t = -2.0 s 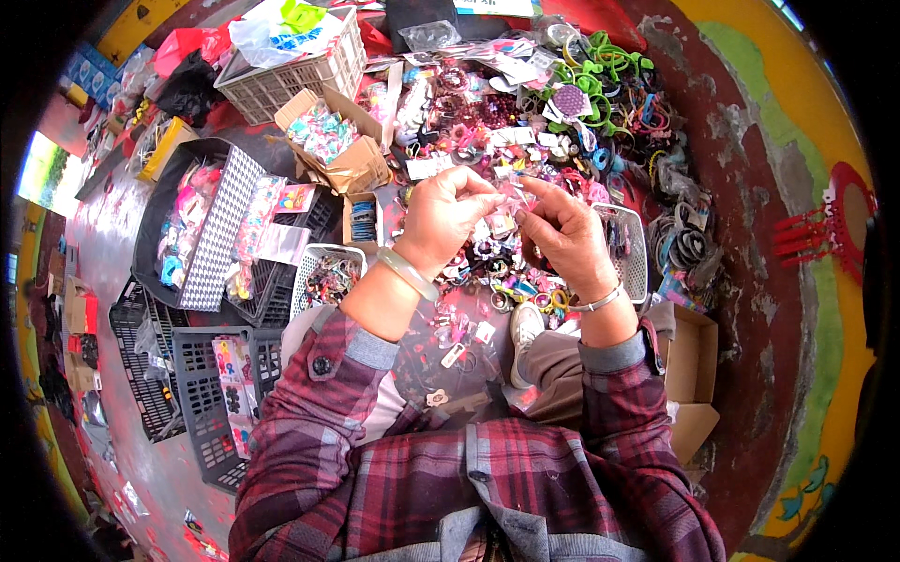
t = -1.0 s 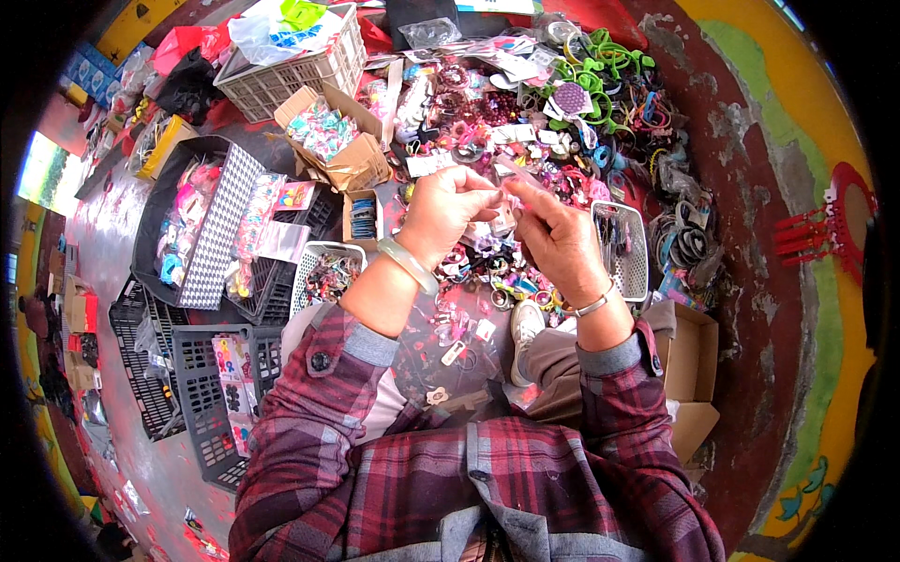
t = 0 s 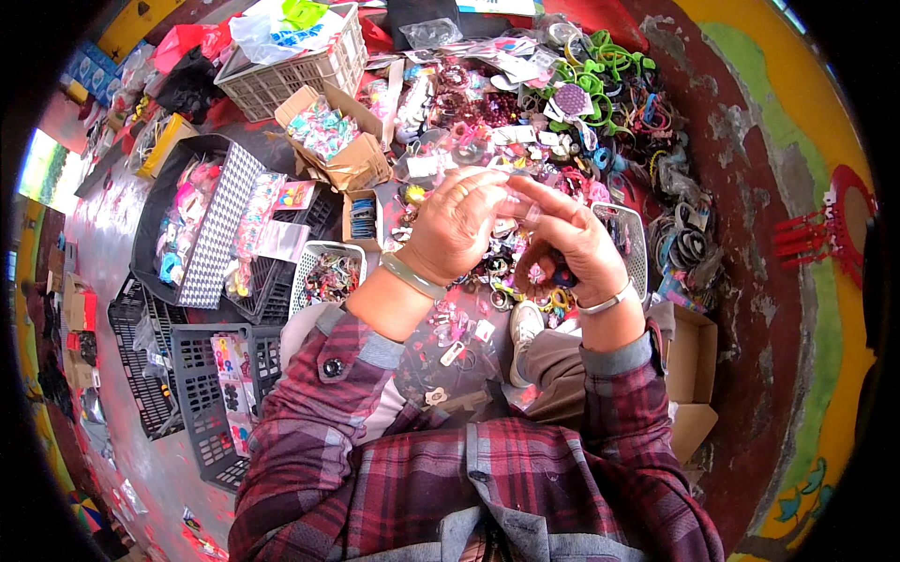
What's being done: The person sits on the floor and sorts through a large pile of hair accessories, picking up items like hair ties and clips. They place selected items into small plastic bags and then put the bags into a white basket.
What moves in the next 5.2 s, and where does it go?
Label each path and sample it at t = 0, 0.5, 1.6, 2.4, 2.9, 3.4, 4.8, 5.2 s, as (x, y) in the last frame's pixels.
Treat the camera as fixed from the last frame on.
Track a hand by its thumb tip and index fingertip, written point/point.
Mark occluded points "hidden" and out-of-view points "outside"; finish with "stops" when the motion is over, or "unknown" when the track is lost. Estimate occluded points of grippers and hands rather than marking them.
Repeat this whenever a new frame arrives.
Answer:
small clear plastic bag: (512, 205) (510, 200) (510, 209) (502, 216) (508, 217) (511, 220) (521, 225) (514, 217)
brown hair tie with dark bow: (541, 270) hidden hidden (542, 220) (525, 231) (526, 228) (513, 234) (510, 234)
left hand: (494, 202)/(503, 193) (514, 208)/(516, 174) (502, 225)/(499, 224) (491, 224)/(487, 226) (508, 230)/(500, 234) (507, 232)/(508, 235) (512, 205)/(530, 201) (491, 181)/(512, 189)
right hand: (536, 211)/(514, 191) (551, 217)/(545, 204) (531, 237)/(522, 233) (544, 237)/(541, 199) (543, 235)/(525, 220) (549, 229)/(536, 205) (555, 203)/(561, 174) (542, 208)/(530, 186)

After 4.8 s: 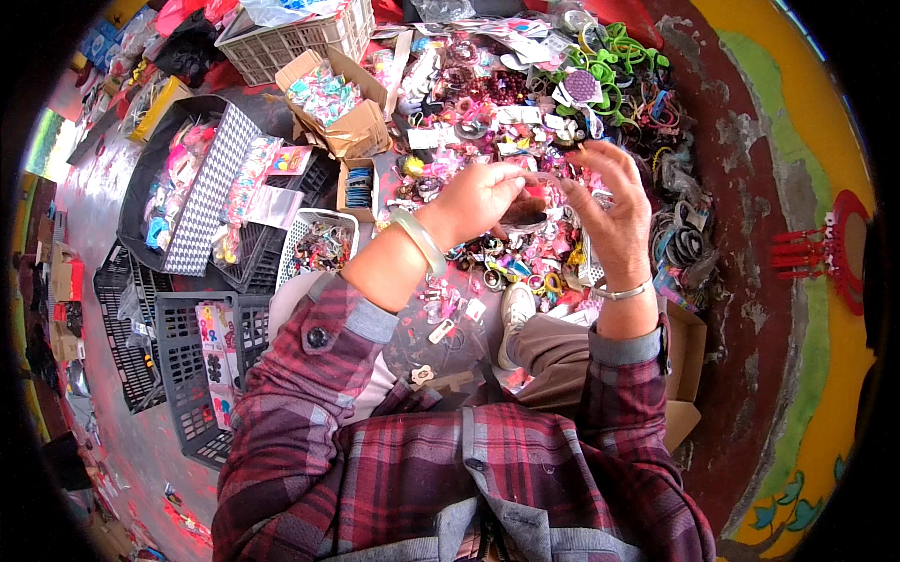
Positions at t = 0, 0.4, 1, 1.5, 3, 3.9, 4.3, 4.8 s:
small clear plastic bag: (532, 204) (525, 194) (548, 181) (557, 183) (505, 158) (519, 175) (522, 178) (518, 191)
brown hair tie with dark bow: (522, 212) (519, 211) (557, 195) (554, 192) (499, 187) (515, 193) (517, 195) (507, 213)
left hand: (523, 183)/(541, 181) (505, 155)/(525, 166) (473, 106)/(496, 127) (541, 182)/(553, 172) (498, 161)/(499, 146) (495, 143)/(508, 145) (485, 137)/(508, 138) (504, 155)/(522, 159)
right hand: (569, 184)/(578, 156) (556, 187)/(544, 165) (598, 168)/(592, 158) (612, 157)/(593, 159) (531, 181)/(523, 166) (536, 185)/(528, 179) (553, 171)/(540, 168) (549, 174)/(548, 162)

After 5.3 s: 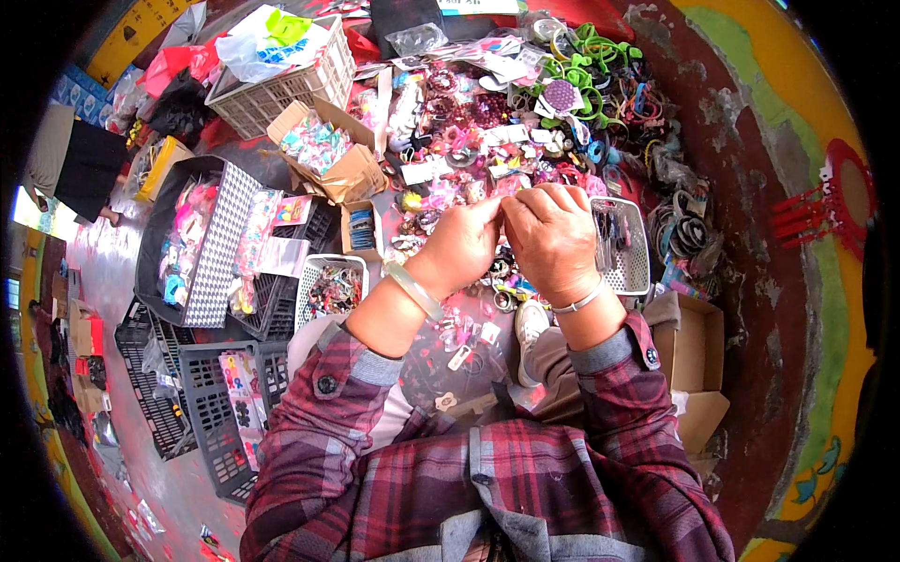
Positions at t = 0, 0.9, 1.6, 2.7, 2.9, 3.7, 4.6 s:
small clear plastic bag: (502, 225) (504, 206) (466, 192) (501, 227) stops
brown hair tie with dark bow: (492, 234) (493, 223) (463, 208) (497, 247) (501, 249) (503, 249) (496, 241)
left hand: (500, 219)/(516, 208) (491, 198)/(503, 197) (432, 161)/(450, 166) (471, 185)/(490, 191) (472, 181)/(489, 184) (466, 188)/(489, 190) (501, 215)/(504, 206)
right hand: (515, 216)/(510, 203) (584, 171)/(581, 168) (534, 240)/(527, 219) (545, 195)/(536, 190) (549, 194)/(540, 187) (556, 193)/(549, 195) (519, 217)/(521, 207)

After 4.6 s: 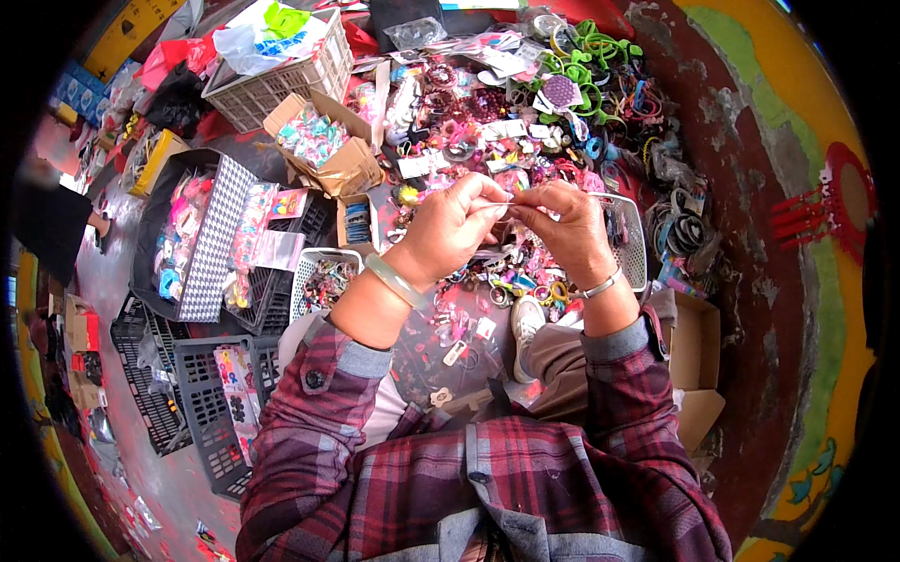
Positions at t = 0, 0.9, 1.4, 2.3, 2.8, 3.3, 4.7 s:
small clear plastic bag: (501, 225) (500, 234) (427, 159) (458, 190) (465, 185) (466, 172) (399, 411)
brown hair tie with dark bow: (494, 236) (495, 254) (428, 175) (455, 207) (465, 200) (461, 182) (397, 423)
left hand: (499, 209)/(502, 200) (480, 185)/(490, 197) (374, 133)/(394, 142) (401, 149)/(425, 155) (403, 147)/(429, 155) (441, 185)/(457, 163) (376, 401)/(400, 384)
right hand: (517, 212)/(519, 201) (543, 194)/(537, 196) (539, 220)/(533, 216) (504, 200)/(496, 190) (507, 185)/(508, 194) (510, 182)/(508, 188) (442, 386)/(434, 377)

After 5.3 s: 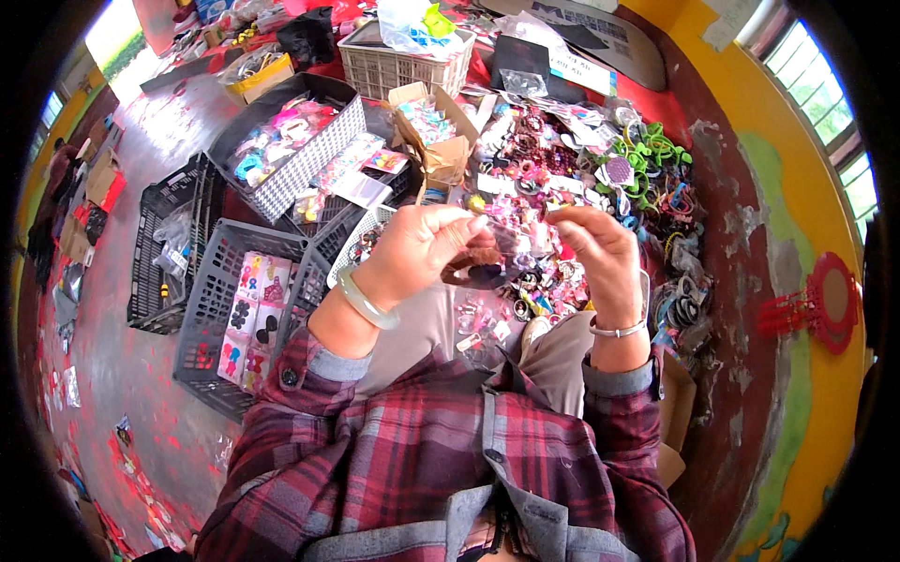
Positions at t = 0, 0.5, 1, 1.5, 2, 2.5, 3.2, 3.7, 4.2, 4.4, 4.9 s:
small clear plastic bag: (492, 256) (439, 248) (298, 163) (254, 170) hidden hidden hidden hidden hidden hidden hidden
brown hair tie with dark bow: (477, 270) (436, 268) (294, 169) (251, 174) hidden hidden hidden hidden hidden hidden hidden
pink and white scrunchie: hidden hidden hidden hidden hidden hidden hidden hidden (490, 271) (494, 256) (516, 181)
left hand: (480, 224)/(494, 244) (425, 223)/(437, 218) (279, 156)/(287, 160) (241, 169)/(245, 170) (246, 170)/(241, 172) (266, 171)/(256, 169) (396, 200)/(389, 217) (484, 155)/(488, 176) (460, 151)/(469, 170) stops
right hand: (558, 230)/(555, 222) (484, 210)/(482, 215) (520, 203)/(513, 210) (522, 237)/(519, 245) (511, 248)/(509, 255) (526, 260)/(523, 266) (624, 263)/(620, 279) (560, 248)/(558, 250) (500, 287)/(494, 281) (498, 286)/(486, 283) (536, 266)/(531, 269)

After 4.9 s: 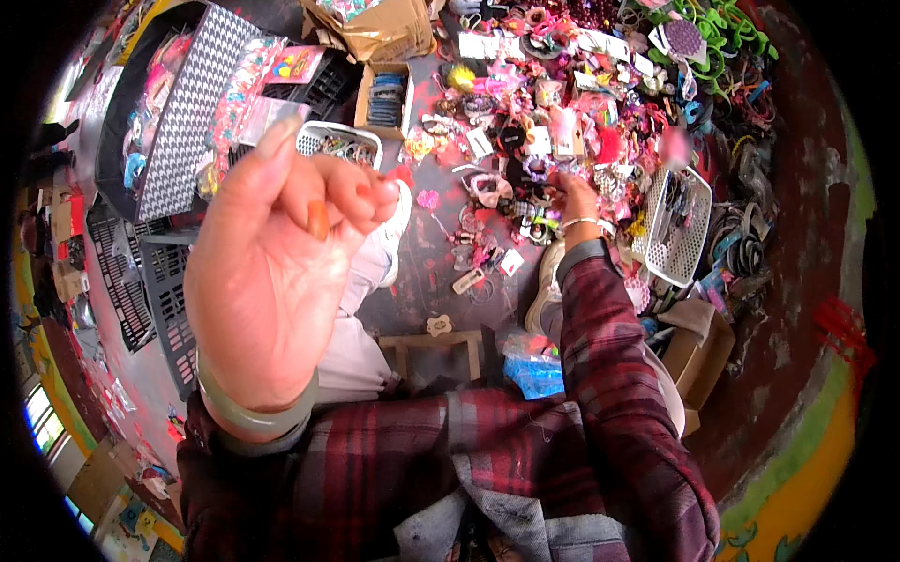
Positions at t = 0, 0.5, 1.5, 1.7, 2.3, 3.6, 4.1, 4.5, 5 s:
hair clip on cream card: (467, 281) (467, 281) (467, 281) (476, 273) (518, 203) hidden hidden hidden hidden
black hair tie with white tag: hidden hidden hidden hidden (539, 214) (562, 216) (514, 207) (508, 205) (539, 242)
left hand: (272, 136)/(284, 233) (262, 148)/(271, 255) (309, 147)/(318, 278) (306, 141)/(318, 264) (315, 151)/(324, 271) (351, 154)/(363, 254) (346, 160)/(355, 283) (348, 155)/(357, 278) (392, 128)/(403, 203)
right hand: (561, 172)/(555, 175) (485, 251)/(488, 248) (486, 256)/(475, 245) (468, 303)/(464, 298) (566, 142)/(568, 142) (561, 208)/(561, 209) (521, 199)/(530, 209) (514, 198)/(517, 204) (533, 198)/(526, 193)

